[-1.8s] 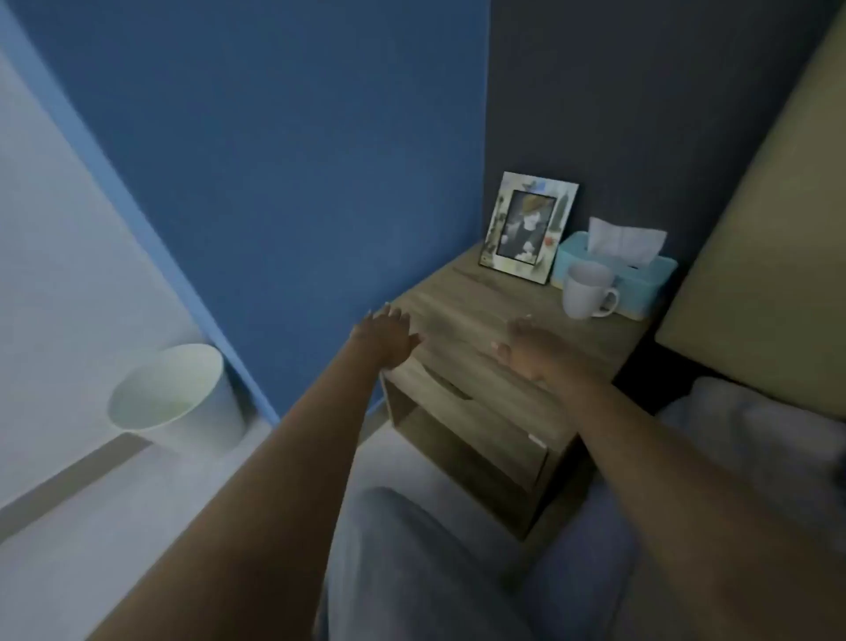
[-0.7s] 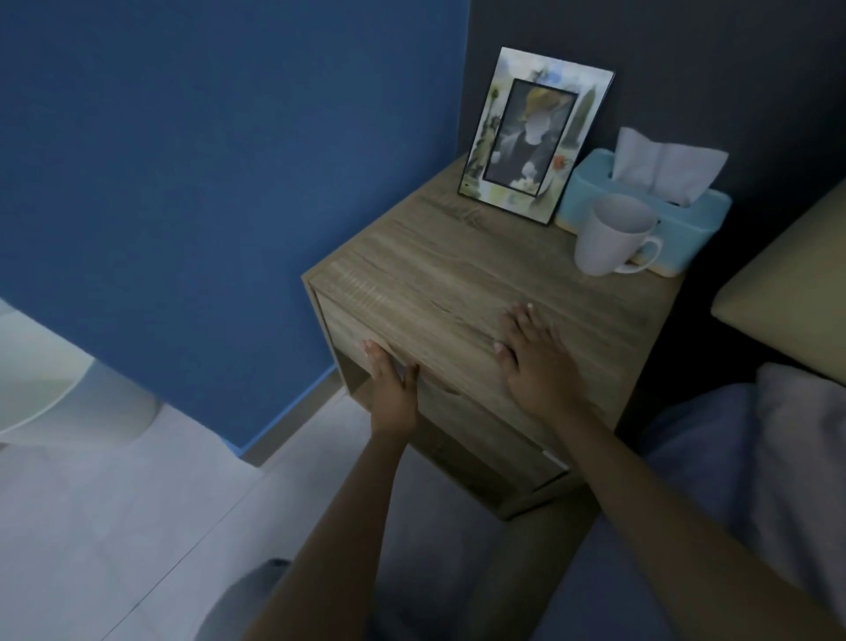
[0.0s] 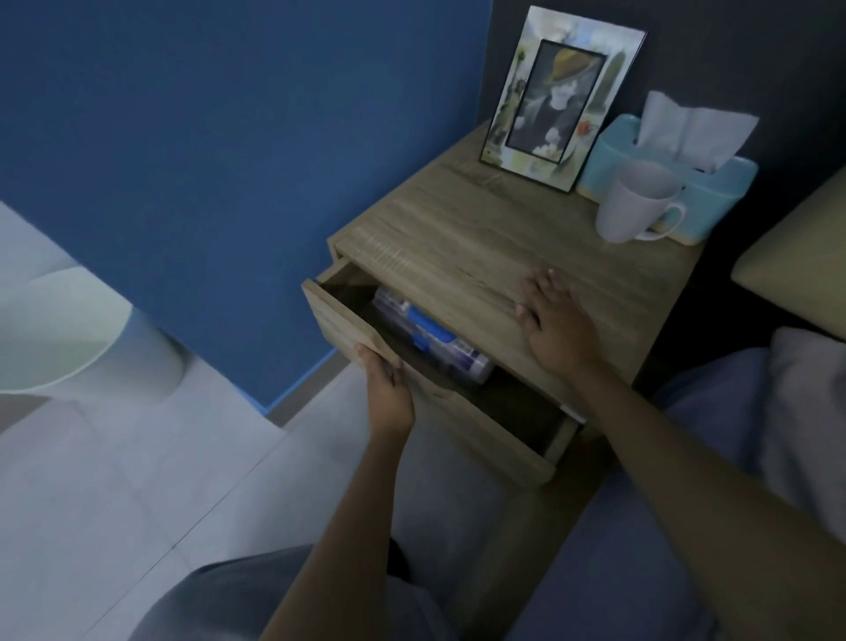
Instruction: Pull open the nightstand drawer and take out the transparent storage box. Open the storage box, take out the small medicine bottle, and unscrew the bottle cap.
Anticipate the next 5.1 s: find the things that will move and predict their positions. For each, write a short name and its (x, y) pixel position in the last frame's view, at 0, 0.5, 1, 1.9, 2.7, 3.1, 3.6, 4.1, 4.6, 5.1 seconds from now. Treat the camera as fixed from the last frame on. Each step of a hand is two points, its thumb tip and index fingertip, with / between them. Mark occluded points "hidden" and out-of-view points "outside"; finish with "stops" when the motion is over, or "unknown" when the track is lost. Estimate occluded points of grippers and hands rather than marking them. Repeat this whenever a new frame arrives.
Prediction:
wooden nightstand drawer: (430, 397) (388, 452) (404, 324) stops
transparent storage box with blue handle: (434, 337) (434, 337) (434, 337) (392, 356) (456, 218) (469, 206) (466, 201) (484, 210) stops
left hand: (396, 356)/(360, 336) (328, 401)/(278, 388) (366, 304)/(364, 314) (358, 272)/(342, 312) (385, 177)/(386, 212) (406, 166)/(408, 189) (479, 206)/(495, 258) (491, 223)/(507, 256) (488, 221)/(509, 246) (443, 258)/(436, 252)
right hand: (522, 303)/(528, 275) (523, 302)/(529, 276) (492, 338)/(509, 304) (433, 372)/(453, 365) (517, 176)/(510, 192) (523, 161)/(521, 191) (526, 158)/(526, 186) (543, 165)/(534, 193) (542, 166)/(537, 194) (590, 170)/(551, 203)

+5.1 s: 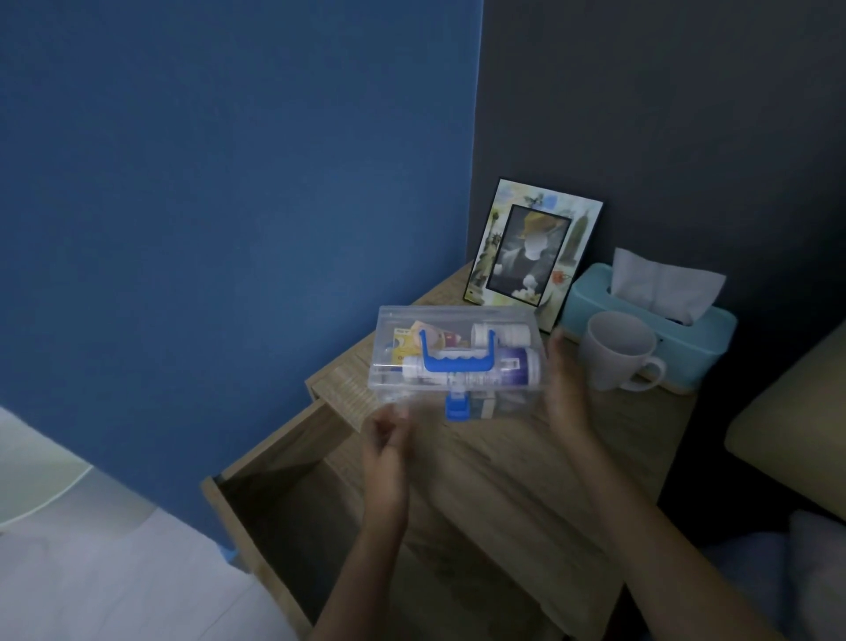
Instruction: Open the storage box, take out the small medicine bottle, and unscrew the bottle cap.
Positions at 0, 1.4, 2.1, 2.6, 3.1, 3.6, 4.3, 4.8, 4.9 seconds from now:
small clear medicine bottle: hidden (426, 338) (468, 363) (493, 484) (500, 484) (513, 479) (520, 487) (530, 484) (530, 483)
pink bottle cap: hidden (423, 332) (466, 358) (487, 476) (491, 477) (506, 471) (512, 482) (522, 478) (522, 477)
left hand: (408, 415)/(403, 405) (420, 329)/(401, 317) (473, 362)/(474, 351) (482, 467)/(499, 477) (488, 471)/(493, 489) (504, 463)/(503, 468) (512, 461)/(510, 491) (526, 447)/(508, 493) (529, 445)/(511, 476)
right hand: (555, 330)/(520, 358) (539, 331)/(514, 340) (511, 371)/(498, 345) (496, 476)/(490, 449) (507, 480)/(498, 458) (517, 477)/(515, 447) (512, 488)/(515, 454) (521, 492)/(529, 452) (521, 494)/(527, 454)

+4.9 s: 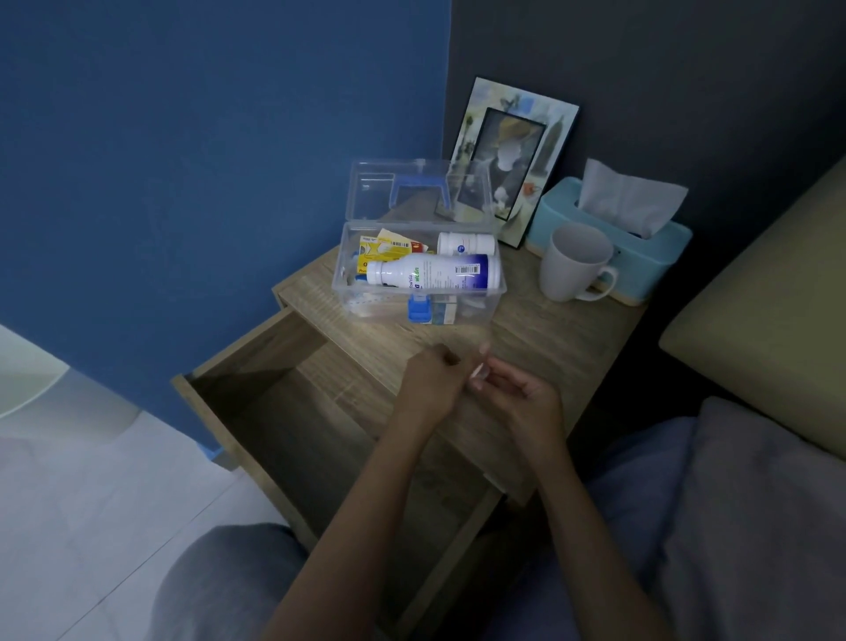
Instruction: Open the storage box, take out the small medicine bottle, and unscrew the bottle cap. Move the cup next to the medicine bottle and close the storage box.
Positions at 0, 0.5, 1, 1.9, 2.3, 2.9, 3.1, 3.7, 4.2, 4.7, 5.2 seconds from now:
small clear medicine bottle: (482, 375) (481, 375) (488, 376) (508, 400) stops
pink bottle cap: (476, 371) (474, 370) (466, 370) (475, 392) stops
white mug: (575, 263) (575, 263) (575, 263) (575, 263) (575, 263) (575, 263) (575, 262) (566, 297) (558, 335) (547, 313) (547, 313)
left hand: (483, 342)/(467, 372) (476, 360)/(480, 364) (472, 350)/(474, 368) (478, 404)/(478, 371) (476, 399)/(469, 352) (463, 392)/(458, 352) (465, 395)/(459, 354) (462, 394)/(457, 353) (464, 394)/(456, 355) (386, 303)/(381, 287) (362, 265)/(336, 252)
right hand: (473, 386)/(482, 351) (470, 385)/(478, 355) (484, 388)/(493, 360) (500, 411)/(505, 378) (502, 411)/(510, 373) (626, 278)/(616, 278) (625, 266)/(596, 281) (612, 304)/(583, 314) (607, 342)/(581, 349) (582, 212)/(567, 221) (492, 142)/(499, 176)

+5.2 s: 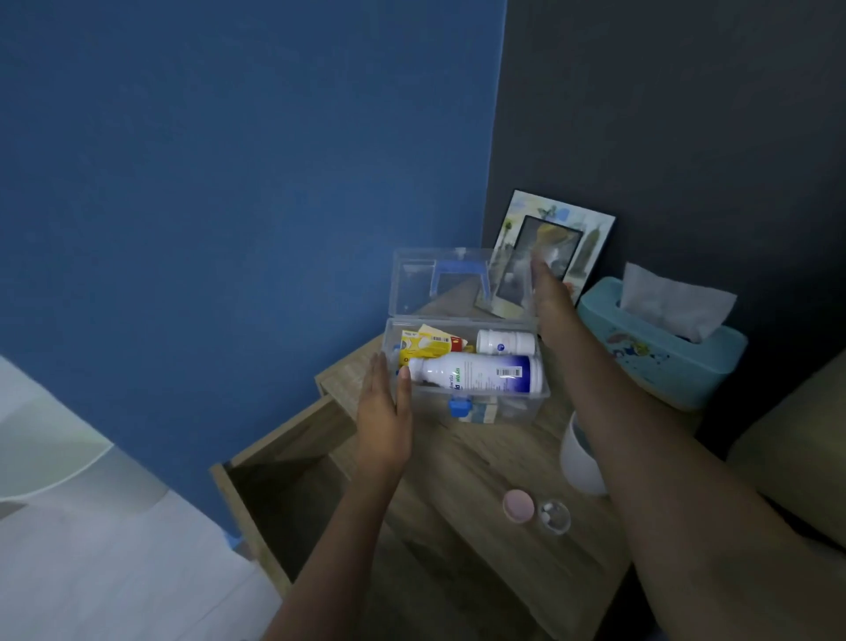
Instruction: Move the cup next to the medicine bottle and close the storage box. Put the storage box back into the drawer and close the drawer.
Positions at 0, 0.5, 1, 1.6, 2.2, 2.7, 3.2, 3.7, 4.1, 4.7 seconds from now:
transparent storage box with blue handle: (464, 365) (458, 368) (461, 369) (459, 368) (459, 367) (458, 367) (459, 365) (461, 369) (418, 383) (313, 511)
left hand: (405, 367)/(379, 349) (386, 357)/(361, 343) (399, 359)/(393, 351) (459, 413)/(466, 429) (453, 393)/(463, 441) (460, 388)/(467, 422) (455, 382)/(472, 417) (397, 330)/(408, 337) (339, 331)/(351, 346) (257, 433)/(263, 437)
right hand: (531, 250)/(537, 277) (545, 320)/(527, 318) (525, 361)/(540, 356) (522, 362)/(543, 355) (524, 364)/(532, 353) (528, 367)/(528, 355) (526, 368)/(533, 358) (525, 336)/(515, 352) (496, 354)/(475, 369) (389, 539)/(403, 521)

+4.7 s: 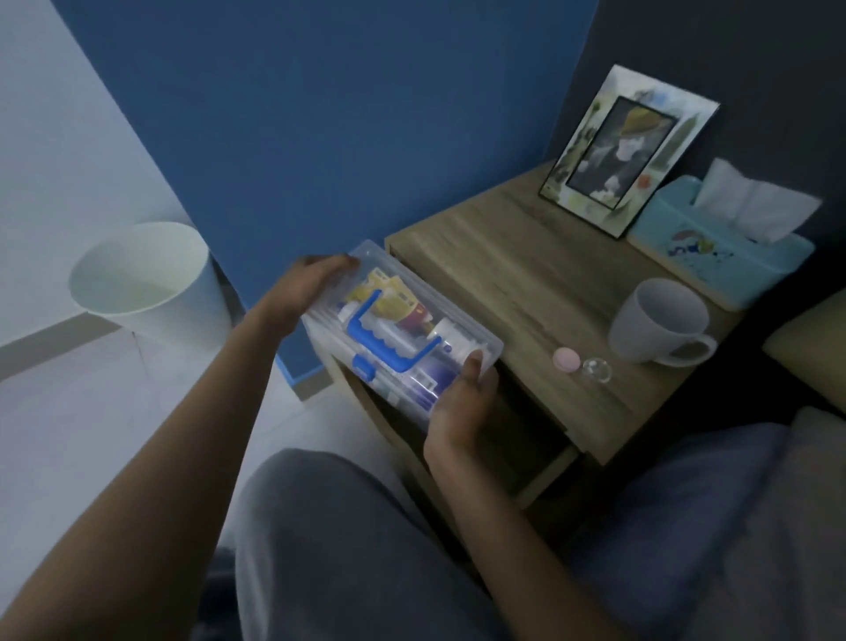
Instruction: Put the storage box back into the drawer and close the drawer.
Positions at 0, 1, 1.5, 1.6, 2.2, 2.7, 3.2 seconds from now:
wooden nightstand drawer: (416, 443) (416, 443) (416, 443) (416, 443) (418, 426) (433, 363) (441, 339)
transparent storage box with blue handle: (400, 332) (418, 356) (424, 363) (424, 362) (423, 360) (423, 360) hidden
left hand: (358, 261)/(356, 270) (402, 292)/(400, 300) (405, 298)/(402, 305) (404, 299)/(400, 306) (379, 321)/(329, 298) (390, 288)/(389, 290) (417, 271)/(419, 278)
right hand: (469, 355)/(474, 351) (460, 387)/(475, 390) (464, 389)/(480, 393) (465, 381)/(487, 382) (455, 319)/(482, 292) (461, 319)/(483, 295) (462, 318)/(480, 295)

